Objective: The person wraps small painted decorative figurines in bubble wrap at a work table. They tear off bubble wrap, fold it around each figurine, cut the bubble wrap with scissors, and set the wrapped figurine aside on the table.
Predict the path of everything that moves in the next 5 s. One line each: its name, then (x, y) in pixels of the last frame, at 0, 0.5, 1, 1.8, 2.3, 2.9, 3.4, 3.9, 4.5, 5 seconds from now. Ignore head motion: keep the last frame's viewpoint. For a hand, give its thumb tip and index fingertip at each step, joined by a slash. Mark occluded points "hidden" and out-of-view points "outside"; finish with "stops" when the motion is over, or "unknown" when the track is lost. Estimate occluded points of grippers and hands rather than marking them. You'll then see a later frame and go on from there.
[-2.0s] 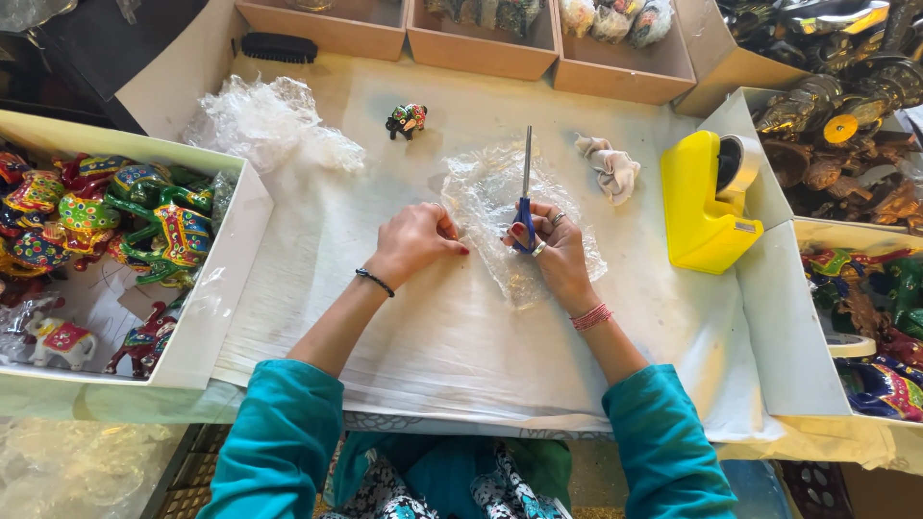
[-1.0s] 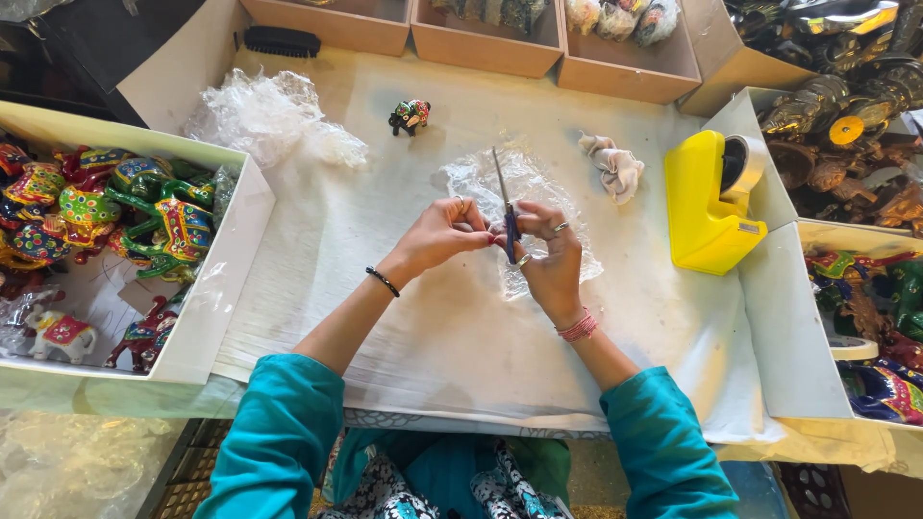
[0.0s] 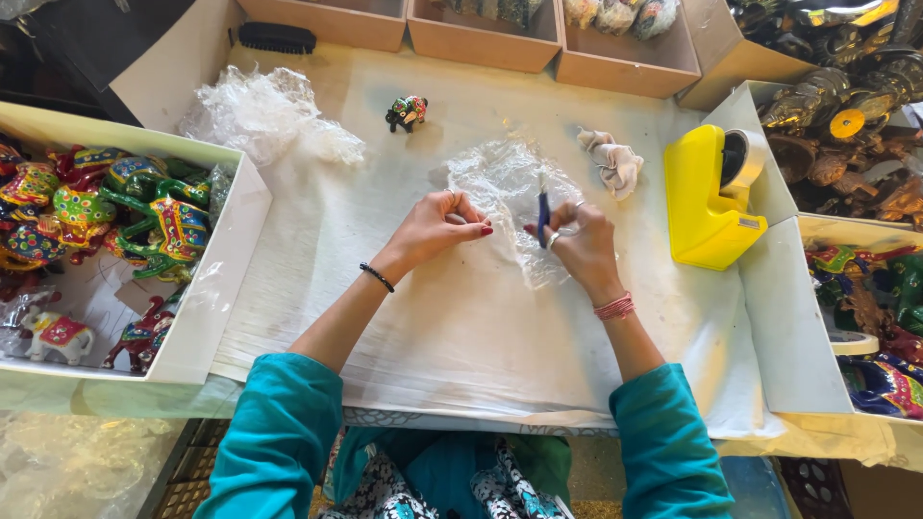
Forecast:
blue-handled scissors: (542, 205) (526, 225) (518, 212) stops
clear plastic wrap sheet: (516, 205) (525, 205) (534, 201) (535, 203) (535, 205) (533, 205) (525, 196) stops
left hand: (488, 228)/(472, 226) (478, 224)/(464, 219) (478, 222)/(463, 214) (402, 179)/(415, 175) (474, 208)/(468, 210) (448, 192)/(447, 202) (308, 143)/(310, 161) (404, 172)/(387, 172) (392, 181)/(398, 165) (384, 151)/(383, 152)
right hand: (539, 227)/(554, 226) (546, 247)/(552, 244) (497, 228)/(498, 221) (519, 219)/(518, 218) (510, 227)/(509, 223) (505, 227)/(504, 226) (512, 228)/(512, 226) (497, 240)/(501, 229) stops

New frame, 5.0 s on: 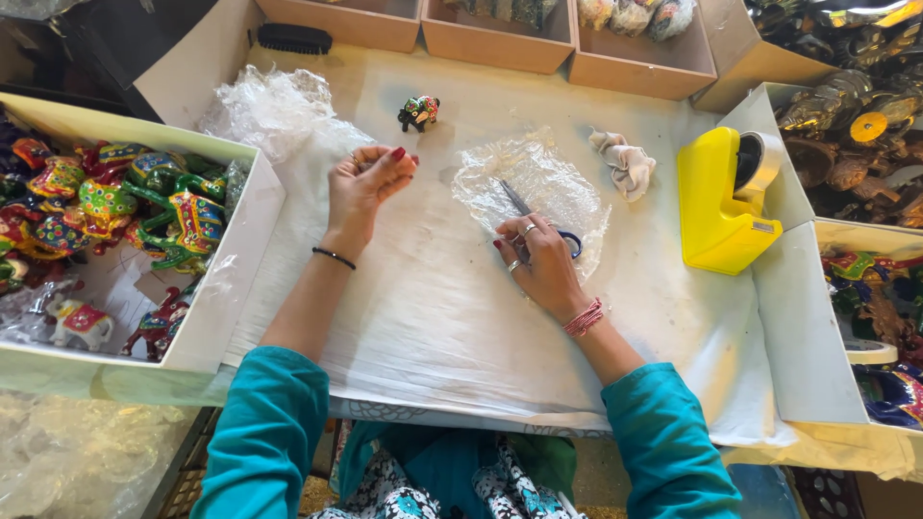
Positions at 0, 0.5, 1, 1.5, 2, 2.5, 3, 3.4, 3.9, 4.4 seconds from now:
left hand: (395, 153)/(395, 154) (472, 221)/(483, 206) (478, 253)/(491, 214) (478, 259)/(505, 226) (475, 267)/(504, 230) (468, 227)/(497, 211) (488, 240)/(501, 228) (488, 241)/(492, 241) (330, 93)/(327, 96) (478, 187)/(469, 156)
right hand: (504, 246)/(503, 232) (504, 238)/(511, 218) (513, 239)/(510, 226) (517, 227)/(517, 220) (517, 229)/(513, 224) (476, 265)/(474, 253) (504, 240)/(503, 232) (503, 242)/(505, 230) (510, 242)/(507, 225) (525, 242)/(520, 213)

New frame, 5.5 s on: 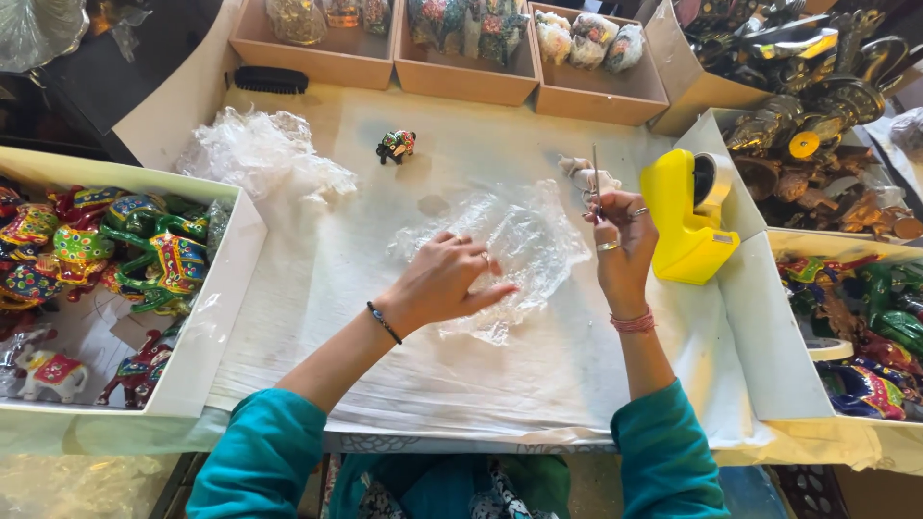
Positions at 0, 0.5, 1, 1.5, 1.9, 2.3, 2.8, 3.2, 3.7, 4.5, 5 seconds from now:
blue-handled scissors: (597, 199) (524, 256) (493, 248) (485, 252) (494, 258) stops
clear plastic wrap sheet: (502, 259) (476, 256) (482, 257) (474, 256) (482, 249) (483, 244) (479, 240) (479, 240) (479, 240) (479, 240) (484, 254)
left hand: (507, 304)/(484, 283) (510, 323)/(496, 242) (453, 229)/(440, 207) (406, 270)/(390, 259) (408, 262)/(405, 259) (406, 253)/(405, 245) (324, 162)/(317, 159) (301, 169)/(304, 146) (313, 186)/(308, 177) (333, 171)/(321, 171) (475, 299)/(470, 227)
right hand: (598, 220)/(600, 203) (519, 248)/(511, 226) (497, 265)/(497, 240) (479, 265)/(489, 226) (421, 314)/(433, 268) (451, 277)/(449, 270) (452, 279)/(453, 268) (448, 286)/(448, 268) (448, 289)/(447, 271) (445, 293)/(448, 274) (494, 267)/(497, 246)

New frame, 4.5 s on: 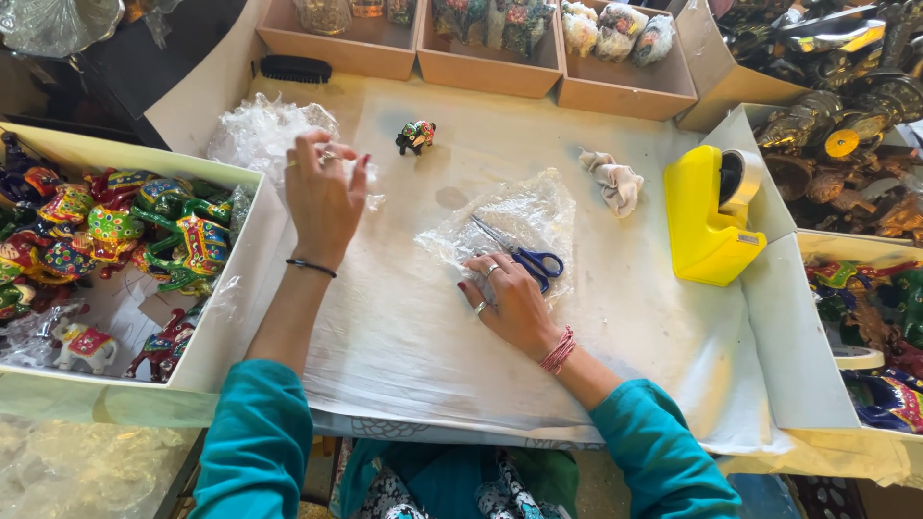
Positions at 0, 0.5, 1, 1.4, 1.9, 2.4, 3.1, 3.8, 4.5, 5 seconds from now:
blue-handled scissors: (518, 252) (519, 251) (542, 239) (542, 238) (541, 238) (578, 230) (633, 204) (605, 229) (624, 220) (536, 234)
clear plastic wrap sheet: (502, 235) (506, 248) (505, 252) (500, 253) (504, 256) (510, 239) (507, 236) (502, 235) (509, 220) (508, 213)
left hand: (358, 160)/(347, 160) (495, 293)/(493, 220) (476, 332)/(478, 229) (548, 436)/(560, 338) (525, 309)/(501, 243) (486, 283)/(476, 210) (519, 346)/(537, 288) (511, 324)/(530, 286) (471, 271)/(483, 271) (454, 238)/(452, 238)
right hand: (465, 285)/(468, 266) (515, 261)/(519, 240) (546, 249)/(555, 242) (547, 247)/(553, 239) (546, 247)/(553, 239) (584, 218)/(585, 215) (646, 202)/(636, 199) (600, 249)/(595, 243) (613, 211)/(583, 202) (531, 237)/(531, 231)

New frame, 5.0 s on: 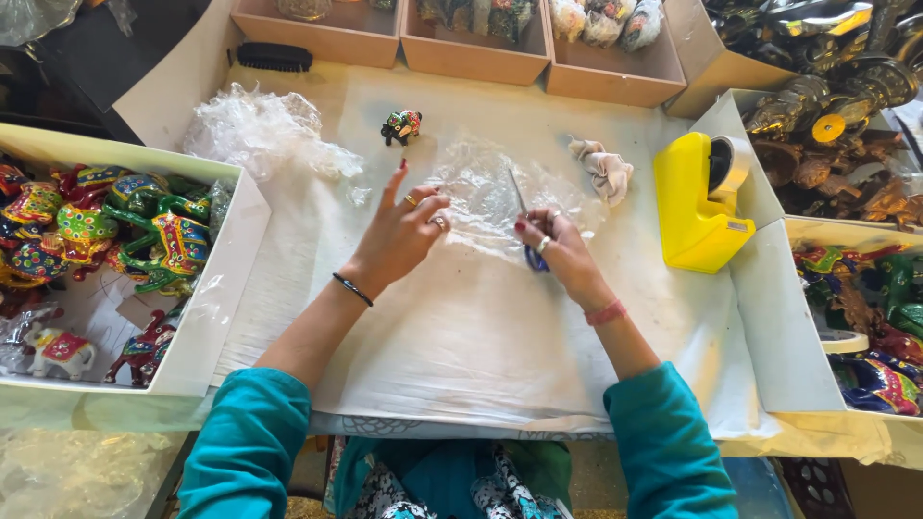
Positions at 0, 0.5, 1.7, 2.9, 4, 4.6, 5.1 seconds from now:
blue-handled scissors: (526, 223) (503, 250) (514, 213) (514, 246) (506, 244) (498, 240) (501, 235)
left hand: (442, 228)/(441, 229) (471, 226)/(468, 243) (454, 269)/(466, 241) (445, 230)/(441, 226) (460, 235)/(454, 229) (465, 238)/(460, 235) (446, 197)/(423, 237)
right hand: (521, 226)/(521, 221) (497, 269)/(499, 240) (524, 242)/(545, 229) (537, 278)/(553, 244) (531, 271)/(546, 249) (523, 265)/(537, 240) (524, 256)/(538, 238)

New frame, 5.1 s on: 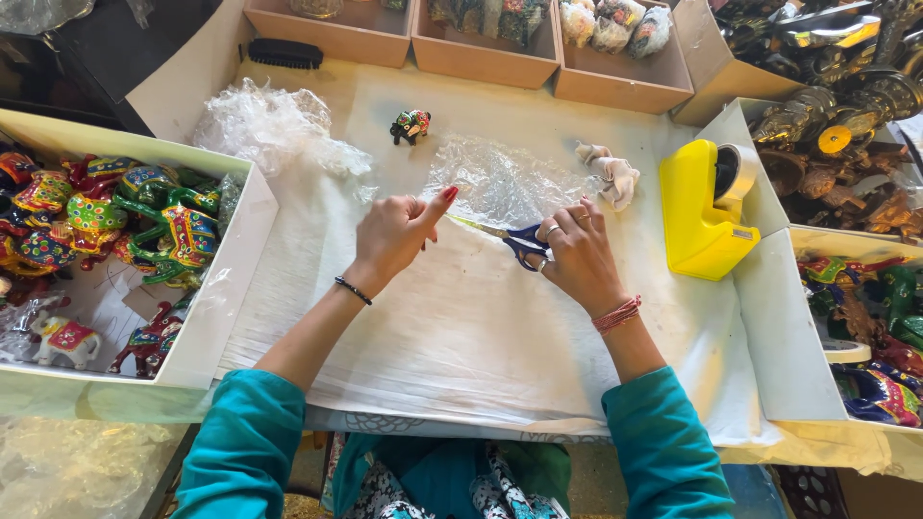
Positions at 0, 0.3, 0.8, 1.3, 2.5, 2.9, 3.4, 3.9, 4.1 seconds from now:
blue-handled scissors: (506, 235) (501, 239) (497, 242) (493, 246) (492, 243) (539, 239) (570, 252) (608, 236) (619, 244)
clear plastic wrap sheet: (503, 185) (498, 184) (492, 181) (490, 180) (473, 152) (411, 167) (492, 177) (496, 184) (498, 188)
left hand: (453, 195)/(428, 234) (456, 205)/(441, 255) (456, 212)/(428, 247) (456, 222)/(450, 215) (458, 228)/(456, 226) (462, 235)/(457, 234) (487, 275)/(484, 270) (491, 275)/(486, 261) (493, 277)/(488, 259)
right hand: (528, 256)/(543, 239) (522, 260)/(537, 239) (521, 262)/(533, 237) (516, 272)/(531, 240) (513, 271)/(529, 245) (564, 262)/(576, 243) (597, 284)/(606, 270) (608, 270)/(626, 255) (542, 240)/(557, 207)

